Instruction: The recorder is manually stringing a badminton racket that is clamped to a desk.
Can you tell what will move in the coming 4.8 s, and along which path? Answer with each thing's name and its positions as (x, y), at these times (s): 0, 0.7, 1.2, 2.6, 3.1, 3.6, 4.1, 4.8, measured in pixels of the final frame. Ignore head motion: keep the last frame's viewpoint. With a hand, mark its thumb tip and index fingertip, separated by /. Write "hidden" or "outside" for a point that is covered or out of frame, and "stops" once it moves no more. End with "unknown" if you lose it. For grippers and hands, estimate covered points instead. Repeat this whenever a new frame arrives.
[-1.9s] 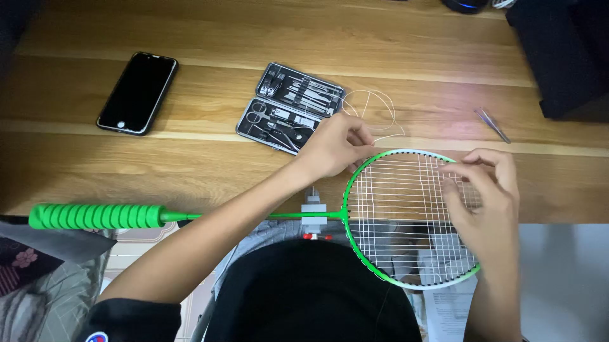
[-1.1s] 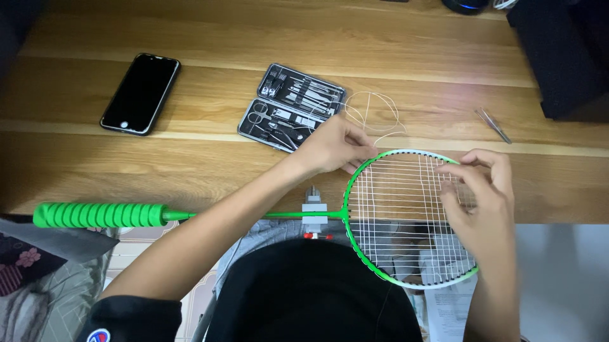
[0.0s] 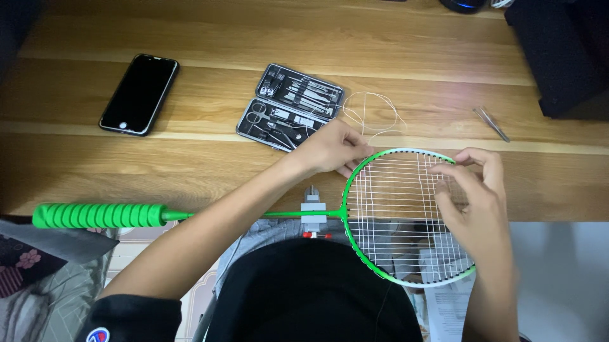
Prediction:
right hand: (440, 191)/(435, 169) (437, 191)/(432, 170) (439, 194)/(434, 170) (438, 193)/(429, 172) (438, 194)/(428, 173) (436, 195)/(426, 174) (435, 195)/(426, 174) (483, 136)/(494, 126)

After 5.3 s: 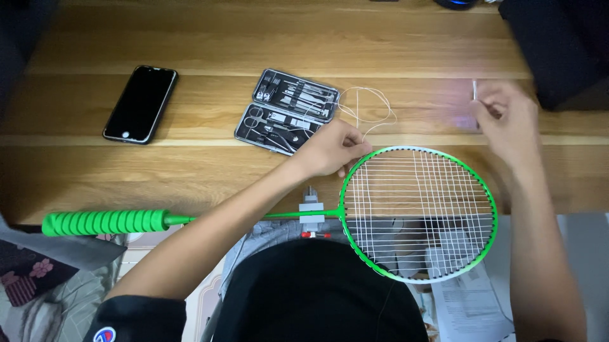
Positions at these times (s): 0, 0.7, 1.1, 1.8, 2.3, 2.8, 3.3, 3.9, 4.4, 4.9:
small metal tweezers: (476, 103) (408, 102) (392, 119) (371, 121) (368, 123) (394, 120) (422, 155) (411, 157) (397, 171) (388, 172)
left hand: (371, 149)/(366, 158) (368, 149)/(369, 143) (363, 150)/(366, 136) (360, 148)/(363, 141) (362, 148)/(363, 143) (367, 149)/(366, 147) (364, 150)/(367, 156) stops
right hand: (473, 104)/(479, 90) (409, 112)/(397, 110) (385, 124)/(385, 132) (363, 125)/(371, 136) (361, 125)/(371, 137) (382, 127)/(387, 131) (403, 158)/(407, 153) (397, 160)/(393, 148) (385, 172)/(393, 167) (379, 172)/(386, 170)

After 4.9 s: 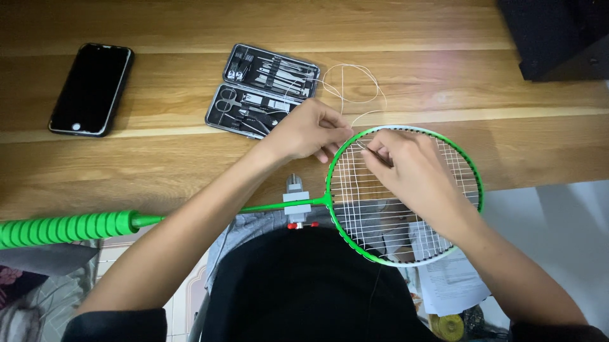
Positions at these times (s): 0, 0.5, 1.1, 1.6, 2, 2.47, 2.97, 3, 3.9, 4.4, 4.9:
small metal tweezers: (375, 155) (382, 173) hidden hidden hidden (497, 127) (493, 111) (495, 111) (502, 113) stops
white racket string: (353, 90) (352, 95) (359, 136) (348, 134) (320, 193) (202, 205) (184, 123) (183, 142) (351, 173) (358, 97) (327, 110)
left hand: (351, 131)/(352, 138) (349, 132)/(351, 137) (374, 185)/(359, 199) (373, 173)/(371, 199) (334, 179)/(343, 188) (30, 194)/(164, 254) (179, 143)/(232, 187) (223, 154)/(259, 187) (334, 214)/(314, 221) (215, 68)/(219, 89) (219, 73)/(217, 96)
right hand: (366, 155)/(373, 152) (368, 175)/(373, 177) outside (560, 321)/(565, 324) (517, 232)/(504, 223) (488, 126)/(490, 117) (480, 104)/(488, 97) (483, 105)/(490, 94) (456, 192)/(450, 179) (533, 130)/(536, 126) (428, 140)/(431, 126)

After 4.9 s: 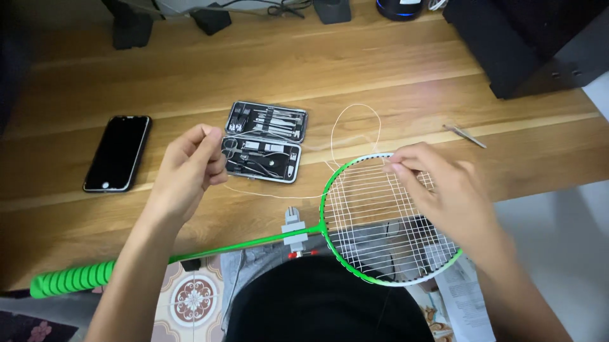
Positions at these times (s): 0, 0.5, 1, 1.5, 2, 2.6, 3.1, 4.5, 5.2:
white racket string: (304, 152) (300, 151) (289, 143) (284, 142) (297, 152) (290, 182) (282, 185) (277, 176) (276, 175)
left hand: (214, 132)/(213, 150) (196, 128)/(198, 147) (188, 126)/(189, 145) (179, 124)/(182, 144) (194, 152)/(195, 170) (222, 221)/(214, 231) (227, 218)/(221, 228) (161, 162)/(166, 183) (168, 164)/(172, 183)
right hand: (393, 168)/(395, 156) (355, 190)/(356, 182) (354, 176)/(355, 170) (353, 179)/(353, 173) (361, 181)/(359, 173) (354, 178)/(352, 171) (356, 181)/(353, 172) (355, 175)/(353, 171) (356, 181)/(355, 177)

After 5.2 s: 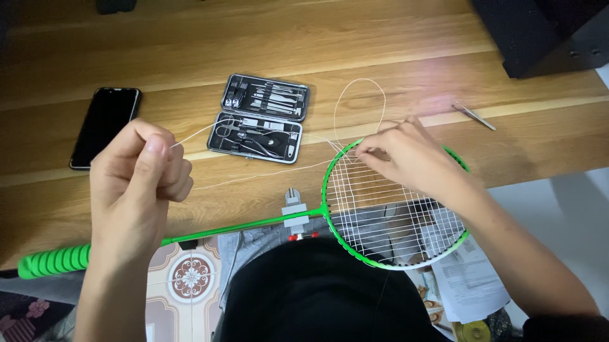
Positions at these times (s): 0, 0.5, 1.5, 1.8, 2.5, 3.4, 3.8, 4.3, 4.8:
left hand: (158, 138)/(164, 160) (168, 137)/(173, 158) (143, 129)/(152, 154) (140, 131)/(150, 154) (161, 137)/(168, 158) (162, 135)/(169, 157) (161, 136)/(167, 156) (173, 137)/(177, 159) (198, 142)/(201, 159)
right hand: (361, 160)/(360, 156) (357, 163)/(364, 157) (335, 198)/(328, 189) (369, 149)/(365, 140) (357, 165)/(355, 158) (354, 160)/(351, 152) (354, 160)/(352, 154) (350, 156)/(346, 147) (353, 158)/(344, 139)

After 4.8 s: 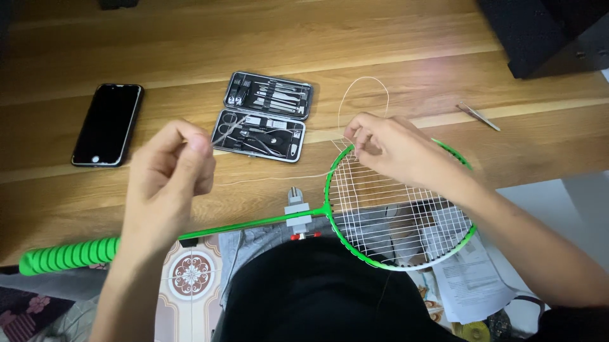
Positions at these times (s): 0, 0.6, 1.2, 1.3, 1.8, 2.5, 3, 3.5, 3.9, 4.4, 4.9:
white racket string: (281, 154) (325, 154) (342, 126) (343, 124) (345, 110) (351, 110) stops
left hand: (203, 139)/(206, 156) (275, 167)/(233, 110) (349, 181)/(356, 149) (350, 173)/(356, 149) (353, 170)/(354, 156) (353, 168)/(359, 152) (356, 165)/(358, 147) (359, 163)/(356, 150) stops
right hand: (358, 157)/(349, 138) (359, 161)/(348, 132) (361, 168)/(355, 118) (363, 165)/(354, 114) (366, 162)/(353, 118) (373, 160)/(371, 131) (370, 173)/(374, 164) (366, 167)/(371, 164) (371, 169)/(372, 163) (368, 174)/(370, 166) (364, 179)/(369, 168)

